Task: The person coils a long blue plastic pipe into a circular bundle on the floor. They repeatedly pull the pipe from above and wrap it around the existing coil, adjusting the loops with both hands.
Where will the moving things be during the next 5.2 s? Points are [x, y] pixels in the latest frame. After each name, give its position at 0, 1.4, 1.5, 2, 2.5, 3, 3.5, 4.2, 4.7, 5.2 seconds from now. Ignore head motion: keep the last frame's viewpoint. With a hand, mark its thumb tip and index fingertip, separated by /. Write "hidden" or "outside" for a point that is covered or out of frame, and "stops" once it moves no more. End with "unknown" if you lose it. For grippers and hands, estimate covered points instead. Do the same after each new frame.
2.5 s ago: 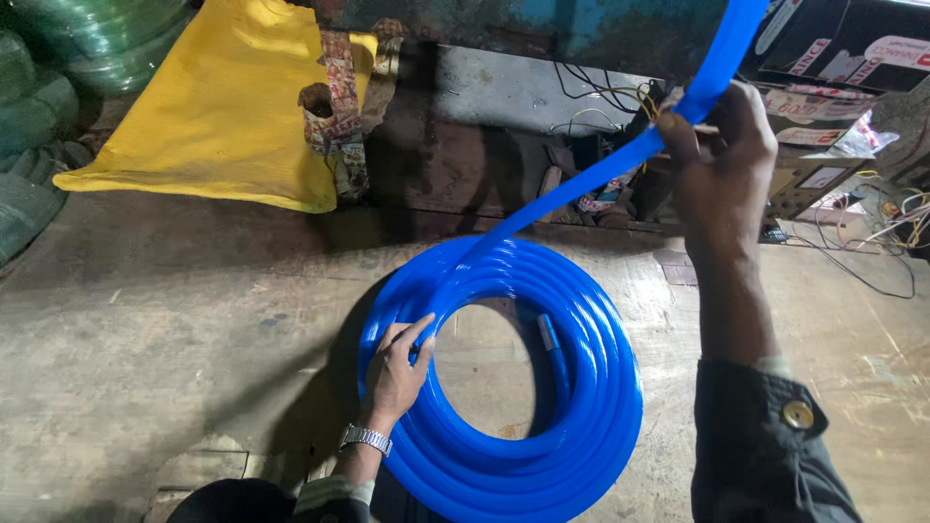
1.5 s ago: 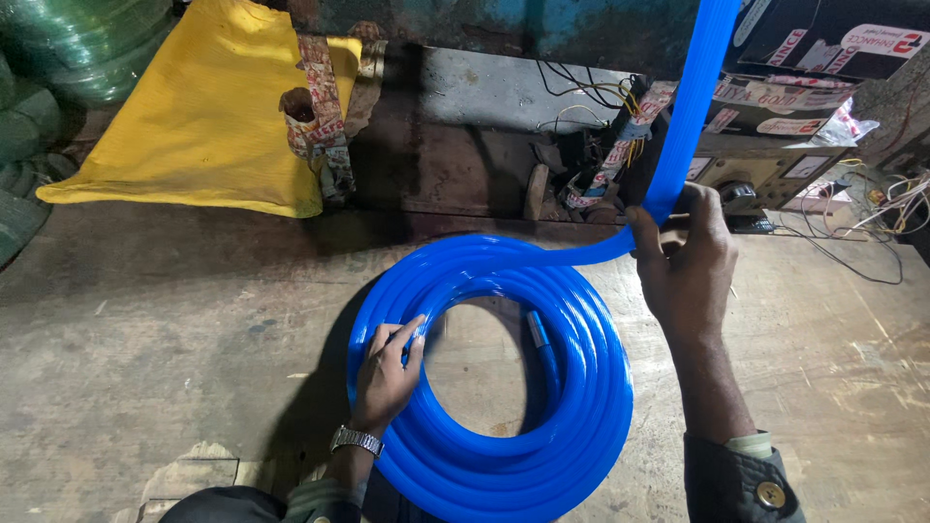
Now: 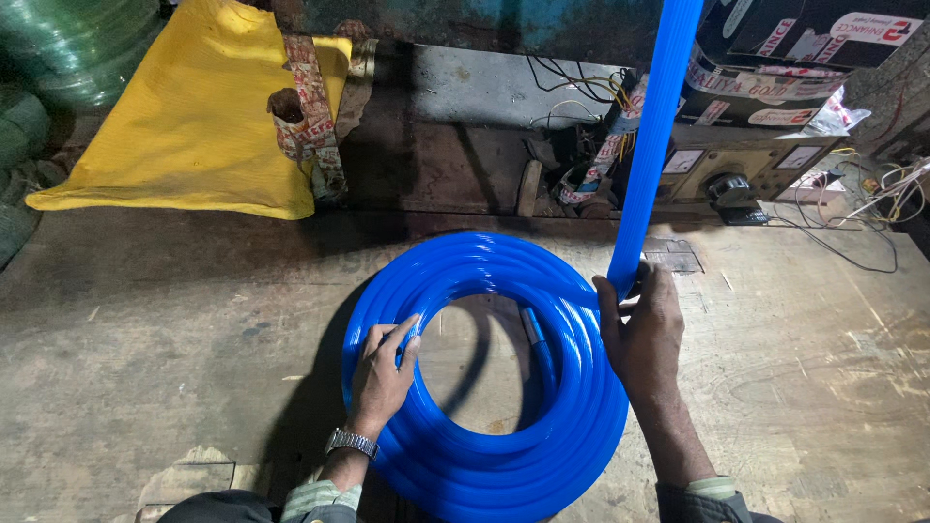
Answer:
long blue plastic pipe coil: [484, 273] [492, 272] [492, 271] [493, 273] [525, 274] [565, 303] [552, 298] [532, 292] [523, 289] [516, 289]
left hand: [414, 337]/[416, 315] [413, 342]/[413, 318] [414, 348]/[411, 323] [409, 361]/[413, 345] [548, 295]/[545, 270] [695, 206]/[675, 197] [575, 287]/[585, 306] [593, 349]/[572, 393] [580, 366]/[561, 406] [567, 390]/[551, 440]
right hand: [596, 276]/[635, 271] [605, 326]/[639, 316] [609, 334]/[629, 325] [597, 361]/[621, 347] [578, 372]/[599, 354] [573, 374]/[594, 353] [584, 378]/[593, 345] [602, 372]/[602, 358] [591, 379]/[595, 360] [586, 384]/[600, 362]

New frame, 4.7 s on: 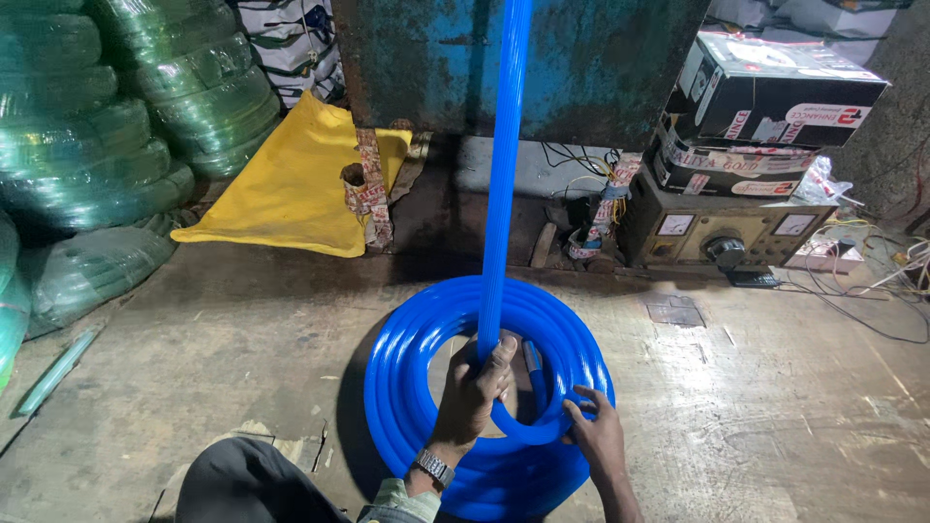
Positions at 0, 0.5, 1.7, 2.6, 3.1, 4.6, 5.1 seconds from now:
left hand: [513, 345]/[499, 376] [505, 365]/[492, 403] [472, 390]/[465, 415] [450, 398]/[451, 427] [445, 401]/[447, 431] [401, 336]/[410, 346] [404, 342]/[412, 347]
right hand: [564, 398]/[574, 386] [562, 405]/[581, 390] [557, 417]/[577, 391] [553, 421]/[577, 394] [509, 459]/[513, 444] [490, 469]/[499, 458] [470, 471]/[459, 449]

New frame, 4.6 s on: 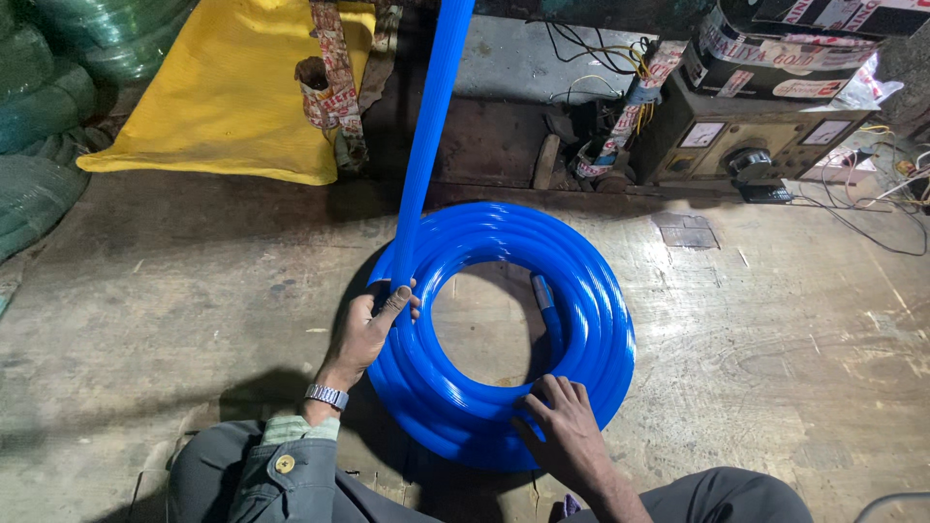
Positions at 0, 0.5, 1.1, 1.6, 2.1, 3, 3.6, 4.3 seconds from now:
long blue plastic pipe coil: [498, 243] [497, 243] [496, 241] [495, 241] [491, 240] [485, 236] [469, 233] [490, 233]
left hand: [408, 287]/[417, 296] [408, 291]/[415, 293] [408, 286]/[408, 298] [410, 288]/[399, 291] [413, 292]/[396, 278] [416, 297]/[404, 272] [412, 296]/[413, 267] [416, 299]/[419, 275]
right hand: [514, 419]/[523, 407] [491, 421]/[477, 399] [475, 411]/[462, 387] [476, 408]/[462, 382] [462, 399]/[447, 375] [470, 63]/outside [537, 29]/outside [606, 108]/[631, 88]

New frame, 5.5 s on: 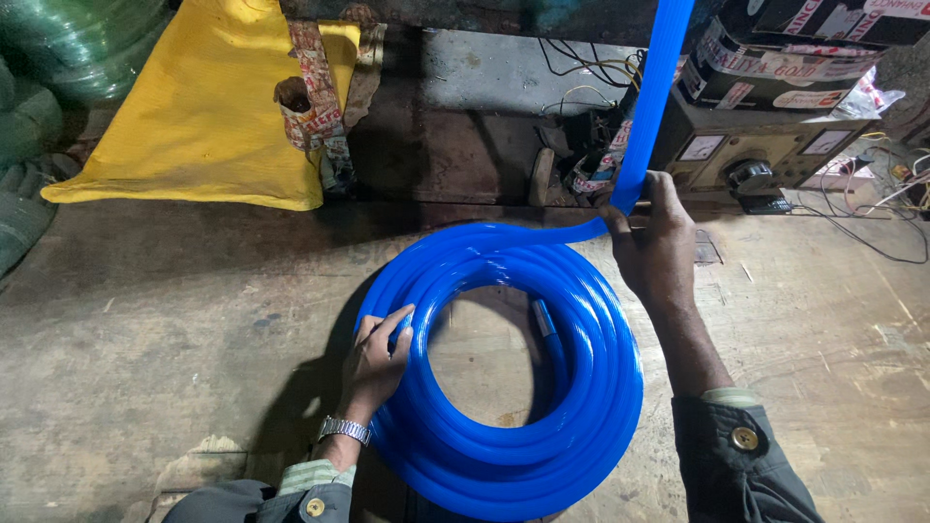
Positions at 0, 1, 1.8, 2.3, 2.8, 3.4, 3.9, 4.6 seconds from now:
left hand: [406, 327]/[411, 307] [405, 330]/[412, 307] [406, 328]/[413, 307] [406, 330]/[412, 307] [401, 336]/[403, 313] [408, 357]/[408, 329] [409, 359]/[406, 331] [407, 374]/[402, 346]
right hand: [604, 203]/[630, 176] [625, 240]/[645, 218] [624, 260]/[641, 240] [620, 275]/[637, 258] [606, 281]/[629, 268] [644, 258]/[676, 212] [650, 306]/[680, 279] [627, 337]/[660, 317]

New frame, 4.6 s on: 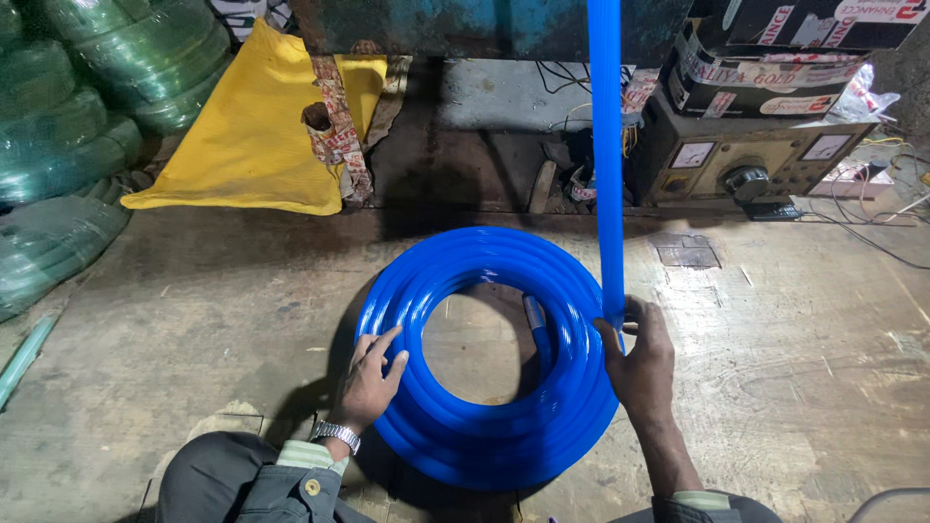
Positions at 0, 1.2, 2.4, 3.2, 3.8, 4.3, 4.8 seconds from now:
long blue plastic pipe coil: [487, 266] [518, 271] [488, 268] [483, 270] [480, 270] stops
left hand: [401, 352]/[400, 330] [561, 173]/[572, 154] [488, 289]/[531, 303] [530, 341]/[523, 377] [506, 353]/[493, 402] [492, 368]/[481, 404] [481, 384]/[473, 413]
right hand: [592, 318]/[622, 300] [557, 354]/[578, 340] [591, 348]/[612, 338] [586, 365]/[605, 345] [585, 367]/[602, 347] [584, 375]/[602, 349] [583, 377]/[600, 349]

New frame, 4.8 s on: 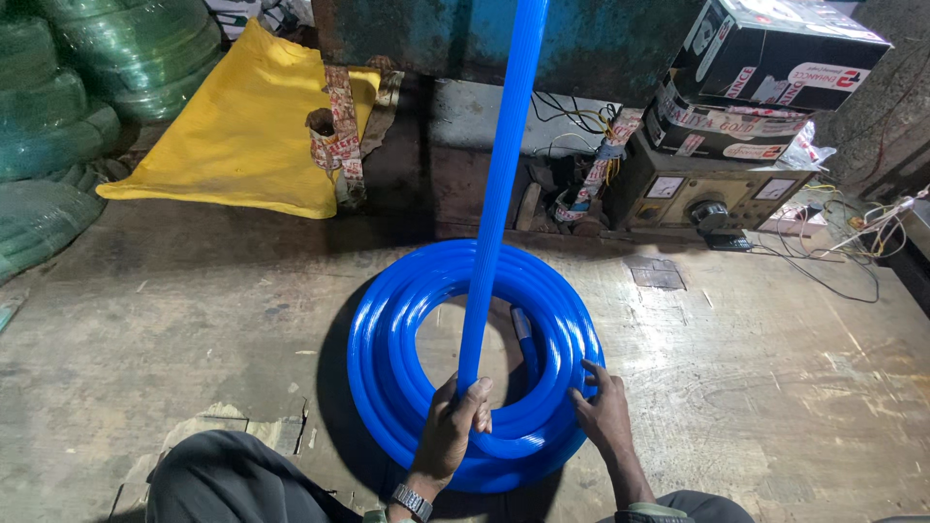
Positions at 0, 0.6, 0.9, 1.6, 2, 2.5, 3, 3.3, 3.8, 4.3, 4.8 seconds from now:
left hand: [487, 385]/[478, 412] [468, 385]/[460, 423] [466, 388]/[461, 425] [454, 386]/[456, 427] [447, 365]/[445, 402] [384, 307]/[394, 328] [388, 311]/[404, 324] [383, 304]/[396, 315] [386, 316]/[387, 331] [380, 315]/[380, 332] [383, 319]/[375, 309]
right hand: [569, 385]/[583, 360] [568, 385]/[584, 364] [565, 391]/[585, 367] [503, 465]/[504, 441] [501, 467]/[509, 443] [492, 466]/[494, 443] [491, 468]/[487, 444] [480, 459]/[482, 441] [464, 454]/[454, 435] [464, 453]/[451, 429] [456, 448]/[444, 434]

